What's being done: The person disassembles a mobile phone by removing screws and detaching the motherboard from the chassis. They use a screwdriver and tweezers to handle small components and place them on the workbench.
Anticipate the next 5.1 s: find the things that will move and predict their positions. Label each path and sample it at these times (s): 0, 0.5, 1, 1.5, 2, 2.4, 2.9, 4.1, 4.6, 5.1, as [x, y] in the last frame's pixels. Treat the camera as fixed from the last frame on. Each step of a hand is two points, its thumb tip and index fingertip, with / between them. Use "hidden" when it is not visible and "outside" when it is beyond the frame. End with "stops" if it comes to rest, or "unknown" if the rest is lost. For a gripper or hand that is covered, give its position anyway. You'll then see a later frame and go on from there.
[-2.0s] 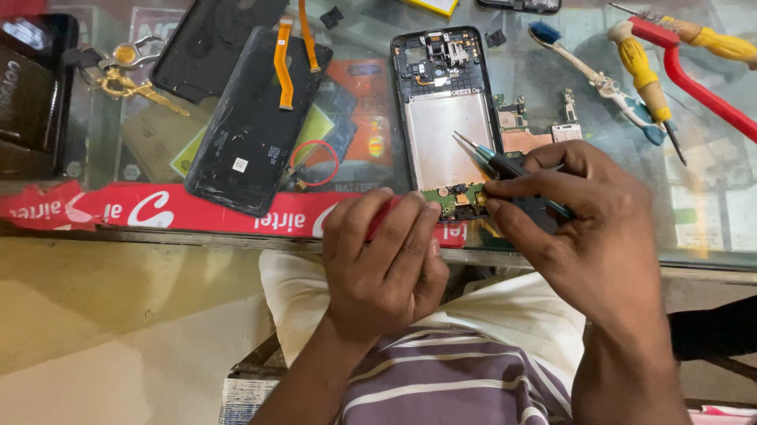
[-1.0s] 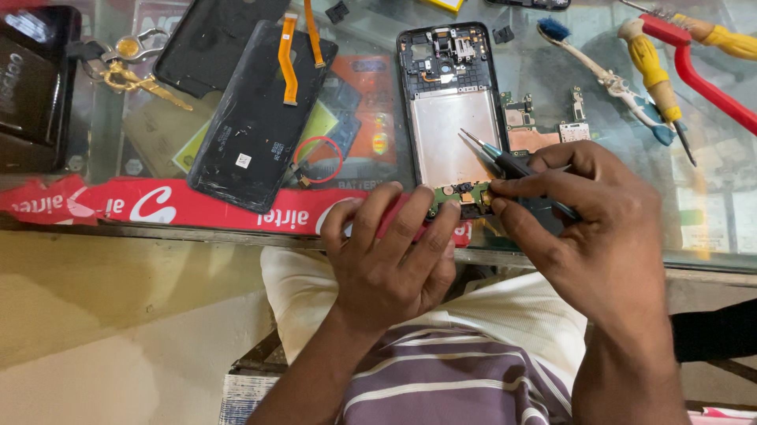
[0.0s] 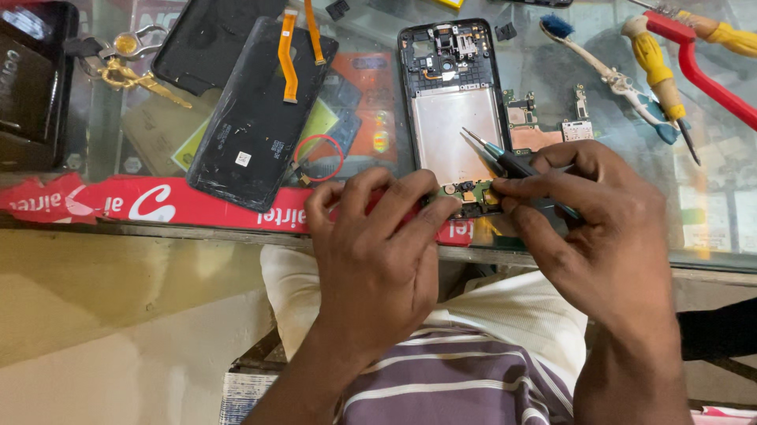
black and teal precision screwdriver: [522, 171] [530, 189] [550, 135] [691, 44] outside [664, 1] [614, 16] outside outside outside
opened phone chassis: [455, 118] [467, 137] [519, 81] outside outside outside outside outside outside outside
small green charging board: [467, 197] [475, 203] [502, 158] [614, 95] [595, 33] [607, 47] hidden hidden hidden hidden
left hand: [431, 235]/[449, 201] [444, 242]/[453, 209] [510, 196]/[514, 147] [634, 69]/[656, 50] outside [641, 18]/outside [604, 17]/[595, 21] outside outside outside
right hand: [515, 203]/[509, 172] [511, 228]/[513, 196] [542, 165]/[539, 133] [682, 80]/[684, 44] [656, 2]/outside [661, 31]/[660, 1] [626, 43]/[609, 21] outside outside outside

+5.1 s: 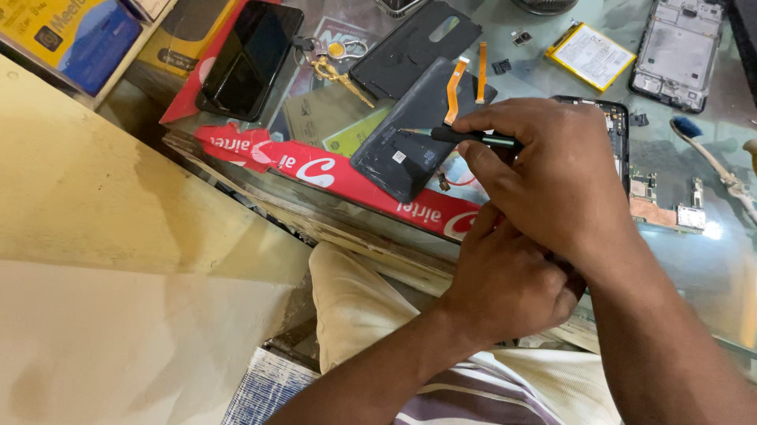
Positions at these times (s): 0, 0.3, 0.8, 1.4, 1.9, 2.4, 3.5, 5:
black and teal precision screwdriver: [466, 137] [455, 131] [428, 117] [620, 141] [665, 273] [636, 241] [620, 237] [534, 227]
opened phone chassis: [608, 132] [599, 122] [573, 109] [547, 140] [570, 131] [568, 121] [554, 101] [476, 100]
left hand: [579, 273]/[572, 248] [567, 267]/[558, 249] [538, 256]/[531, 234] [512, 215]/[515, 218] [531, 190]/[535, 189] [521, 187]/[529, 176] [545, 169]/[581, 153] [456, 169]/[484, 168]
right hand: [465, 144]/[464, 119] [462, 137]/[463, 121] [439, 121]/[444, 106] [643, 176]/[662, 148] [674, 293]/[691, 276] [640, 254]/[653, 237] [616, 250]/[633, 226] [528, 234]/[543, 213]

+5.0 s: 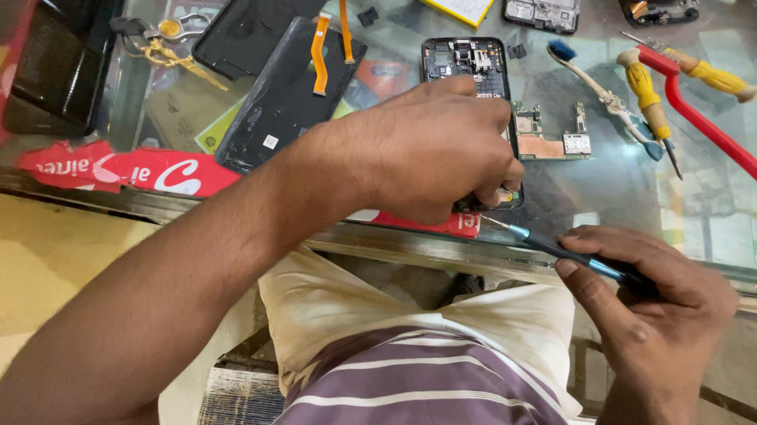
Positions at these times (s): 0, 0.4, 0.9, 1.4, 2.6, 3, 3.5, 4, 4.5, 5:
black and teal precision screwdriver: [570, 254] [530, 234] [488, 214] [469, 201] [452, 200] [450, 204] [439, 204] [420, 199] [419, 200] [426, 207]
opened phone chassis: [472, 112] [457, 108] [437, 103] [424, 94] [397, 87] [391, 88] [385, 89] [375, 92] [366, 93] [362, 98]
left hand: [464, 200]/[497, 193] [430, 182]/[484, 188] [416, 177]/[452, 193] [406, 167]/[441, 183] [378, 155]/[421, 163] [373, 156]/[415, 165] [370, 159]/[407, 164] [360, 162]/[397, 168] [348, 158]/[398, 164] [342, 161]/[386, 178]
right hand: [564, 262]/[579, 237] [528, 246]/[538, 219] [508, 233]/[505, 210] [489, 220]/[481, 196] [453, 210]/[455, 183] [452, 209]/[458, 184] [444, 206]/[448, 182] [436, 202]/[432, 180] [439, 191]/[435, 179] [439, 190]/[440, 181]

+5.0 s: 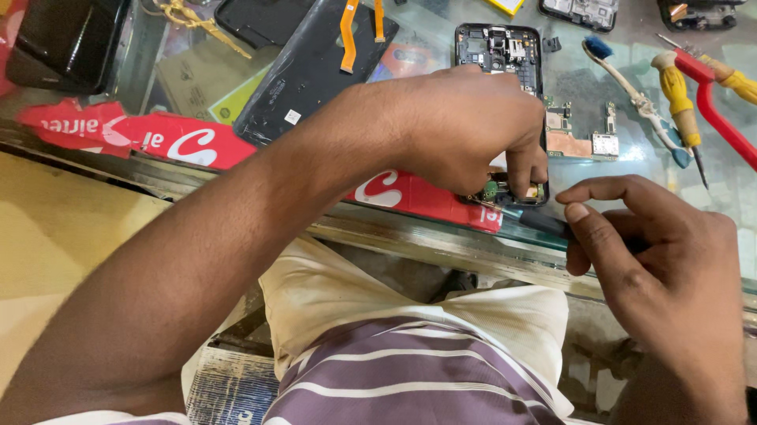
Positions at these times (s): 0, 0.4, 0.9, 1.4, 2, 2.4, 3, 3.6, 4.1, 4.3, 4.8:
black and teal precision screwdriver: [551, 226] [552, 232] [602, 245] [650, 251] [648, 233] [599, 189] [592, 174] [598, 183] [595, 181] [597, 181] [598, 175]
opened phone chassis: [502, 106] [500, 112] [506, 123] [513, 138] [532, 136] [530, 137] [516, 118] [544, 119] stops
left hand: [467, 171]/[514, 192] [461, 175]/[512, 197] [460, 187]/[518, 206] [466, 184]/[536, 207] [478, 196]/[541, 216] [480, 216]/[528, 219] [464, 204]/[518, 198] [509, 138]/[528, 109] [515, 151]/[530, 135] [517, 148]/[527, 139] [524, 147]/[533, 124]
right hand: [573, 210]/[568, 199] [574, 236]/[578, 225] [600, 251]/[613, 237] [648, 257]/[671, 241] [651, 241]/[671, 225] [613, 191]/[618, 184] [610, 166]/[608, 168] [617, 180]/[618, 175] [619, 182]/[619, 180] [617, 181]/[620, 178] [618, 176]/[622, 172]

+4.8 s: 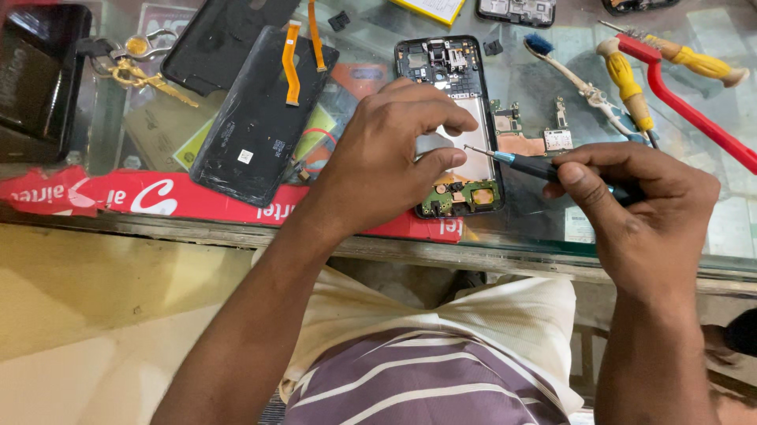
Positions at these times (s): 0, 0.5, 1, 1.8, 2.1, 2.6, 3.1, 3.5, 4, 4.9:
black and teal precision screwdriver: [545, 170] [554, 161] [558, 166] [569, 166] [572, 162] [589, 160] [592, 167] [596, 172] [596, 173] [658, 172]
opened phone chassis: [450, 126] [450, 126] [450, 126] [450, 126] [450, 126] [450, 126] [450, 126] [450, 126] [450, 126] [478, 147]
left hand: [459, 154]/[463, 130] [463, 135]/[459, 124] [462, 139]/[448, 115] [463, 147]/[457, 116] [463, 147]/[462, 119] [474, 159]/[463, 124] [475, 165]/[467, 132] [484, 167]/[469, 138] [485, 173]/[470, 138] [440, 213]/[500, 224]
right hand: [564, 168]/[569, 164] [575, 162]/[582, 150] [558, 174]/[575, 149] [566, 167]/[598, 144] [573, 165]/[608, 150] [579, 170]/[674, 135] [588, 171]/[670, 164] [598, 169]/[673, 175] [598, 175]/[674, 180] [665, 185]/[744, 166]

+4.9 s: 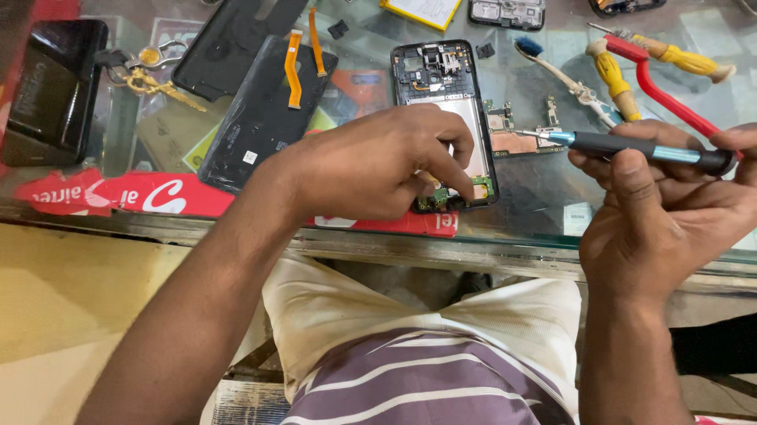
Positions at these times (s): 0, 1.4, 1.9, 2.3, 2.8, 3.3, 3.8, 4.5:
black and teal precision screwdriver: [623, 146] [531, 156] [463, 128] [441, 118] [433, 110] [425, 106] [401, 106] [395, 97]
opened phone chassis: [445, 123] [431, 106] [426, 99] [424, 96] [421, 92] [417, 89] [413, 86] [410, 78]
left hand: [415, 191]/[471, 199] [398, 165]/[432, 172] [397, 158]/[436, 154] [401, 150]/[434, 141] [399, 151]/[431, 136] [395, 150]/[424, 134] [396, 155]/[420, 124] [386, 135]/[407, 112]
right hand: [628, 158]/[704, 137] [500, 173]/[534, 141] [447, 151]/[467, 91] [438, 143]/[482, 53] [432, 132]/[466, 49] [422, 129]/[460, 47] [405, 138]/[431, 48] [392, 136]/[416, 33]

